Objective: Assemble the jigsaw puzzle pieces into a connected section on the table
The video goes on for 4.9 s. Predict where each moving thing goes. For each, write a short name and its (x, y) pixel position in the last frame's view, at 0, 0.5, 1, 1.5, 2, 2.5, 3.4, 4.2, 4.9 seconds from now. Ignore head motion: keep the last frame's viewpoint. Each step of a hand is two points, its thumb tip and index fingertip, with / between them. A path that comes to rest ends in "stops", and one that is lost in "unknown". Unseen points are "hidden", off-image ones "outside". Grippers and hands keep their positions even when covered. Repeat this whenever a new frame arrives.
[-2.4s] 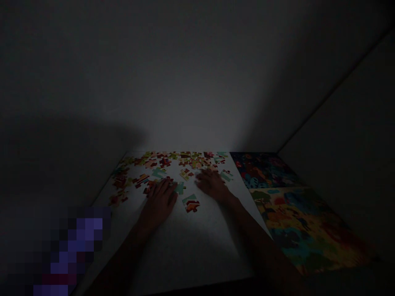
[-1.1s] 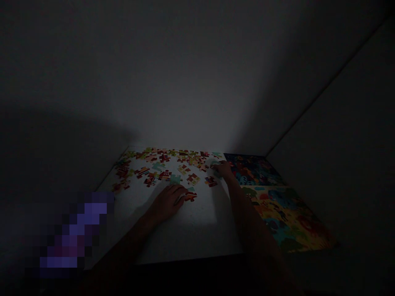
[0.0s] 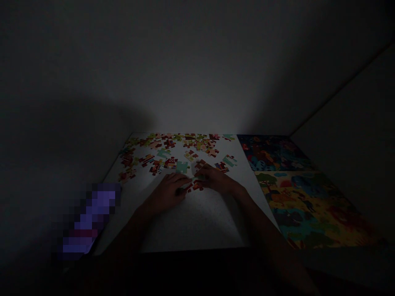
left hand: (183, 190)/(191, 183) (185, 188)/(191, 184) (183, 190)/(190, 186) (184, 190)/(191, 186) (185, 191)/(191, 188) (185, 189)/(193, 187) (194, 190)/(198, 187) (197, 194)/(197, 182) (195, 190)/(195, 179)
right hand: (198, 184)/(193, 180) (197, 185)/(194, 180) (198, 185)/(193, 180) (198, 186)/(194, 182) (198, 187)/(194, 182) (198, 189)/(194, 182) (220, 152)/(217, 150) (226, 148)/(223, 146) (225, 149)/(222, 147)

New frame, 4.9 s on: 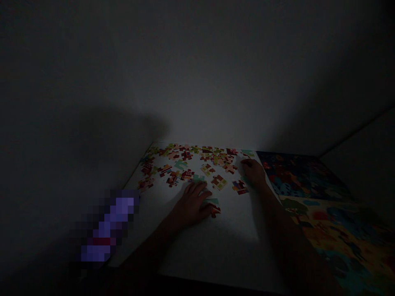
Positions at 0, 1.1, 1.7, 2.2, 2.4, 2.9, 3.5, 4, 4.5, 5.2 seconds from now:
mint puzzle piece with red stripe and green corner: (248, 153) (248, 153) (248, 153) (250, 156) (251, 165) (249, 169) (220, 208) stops
left hand: (212, 209)/(211, 196) (212, 219)/(214, 205) (211, 212)/(212, 198) (210, 211)/(212, 198) (207, 211)/(212, 199) (204, 212)/(210, 198) (209, 211)/(210, 198) stops
right hand: (244, 165)/(240, 162) (252, 182)/(250, 179) (256, 165)/(251, 160) (246, 162)/(244, 157) (248, 169)/(243, 165) (245, 172)/(253, 167) (220, 204)/(216, 200) (219, 202)/(212, 198) (236, 178)/(231, 175) (242, 174)/(238, 171)

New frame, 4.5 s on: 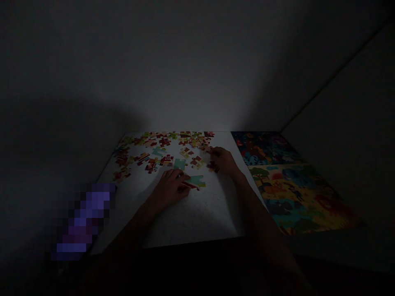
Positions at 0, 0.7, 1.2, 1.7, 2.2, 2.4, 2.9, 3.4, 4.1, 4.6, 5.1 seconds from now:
mint corner puzzle piece with red tip: (215, 158) (215, 158) (217, 152) (218, 151) (220, 150) (221, 150) (221, 151) (220, 154) (222, 168) (203, 180) (207, 173)
left hand: (187, 187)/(189, 180) (188, 188)/(188, 178) (194, 195)/(195, 183) (189, 189)/(192, 182) (190, 185)/(189, 174) (189, 184)/(189, 173) (189, 186)/(191, 178) (188, 184)/(190, 176) (187, 189)/(189, 179) stops
right hand: (212, 156)/(208, 154) (217, 153)/(215, 151) (210, 159)/(212, 151) (191, 163)/(189, 162) (228, 149)/(228, 145) (229, 149)/(228, 145) (222, 155)/(225, 150) (223, 155)/(219, 147) (222, 168)/(226, 170) (203, 178)/(210, 179) (210, 180)/(205, 170)

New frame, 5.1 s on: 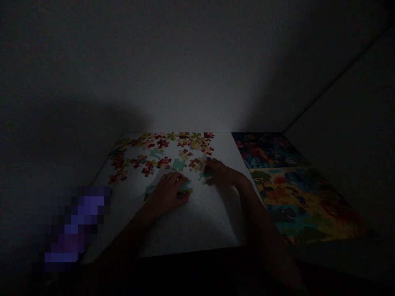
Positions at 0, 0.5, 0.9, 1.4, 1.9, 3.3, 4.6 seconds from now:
mint corner puzzle piece with red tip: (206, 177) (223, 164) (226, 156) (230, 159) stops
mint puzzle piece with green tab: (157, 153) (157, 153) (157, 153) (157, 153) (157, 153) (191, 178) (194, 187)
right hand: (210, 184)/(204, 173) (228, 166)/(223, 159) (224, 159)/(221, 153) unknown

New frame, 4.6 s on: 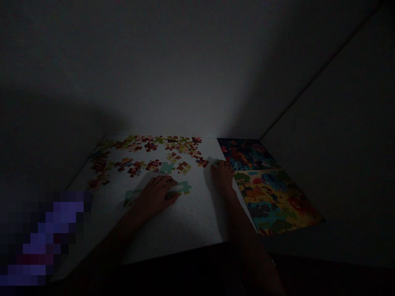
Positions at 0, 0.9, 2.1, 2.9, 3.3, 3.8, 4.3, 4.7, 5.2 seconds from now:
mint corner puzzle piece with red tip: (215, 164) (213, 170) (213, 170) (212, 170) (200, 186) (199, 186) (202, 181) stops
plain mint puzzle piece: (167, 168) (167, 168) (187, 185) (190, 188) (190, 188) (190, 188) (190, 188) hidden hidden
left hand: (176, 193)/(177, 185) (178, 197)/(178, 189) (175, 196)/(176, 189) (182, 196)/(183, 190) (181, 195)/(184, 189) (181, 194)/(184, 189) (187, 196)/(190, 189) (205, 194)/(204, 187) (205, 196)/(204, 188)
right hand: (213, 167)/(217, 164) (196, 169)/(195, 168) (192, 185)/(189, 180) (209, 173)/(217, 165) (204, 178)/(203, 178) (198, 183)/(199, 182) (211, 166)/(210, 167) (201, 156)/(203, 155) (206, 156)/(205, 152)

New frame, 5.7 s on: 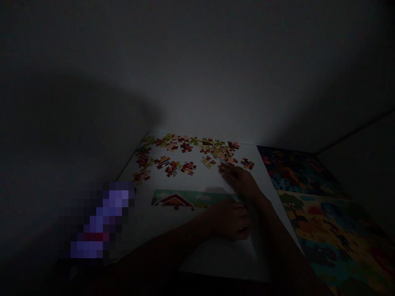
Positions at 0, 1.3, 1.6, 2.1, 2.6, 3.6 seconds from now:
left hand: (251, 231)/(245, 227) (253, 214)/(259, 206) (254, 211)/(257, 204) (252, 205)/(256, 205) (252, 209)/(255, 201) (253, 210)/(256, 197)

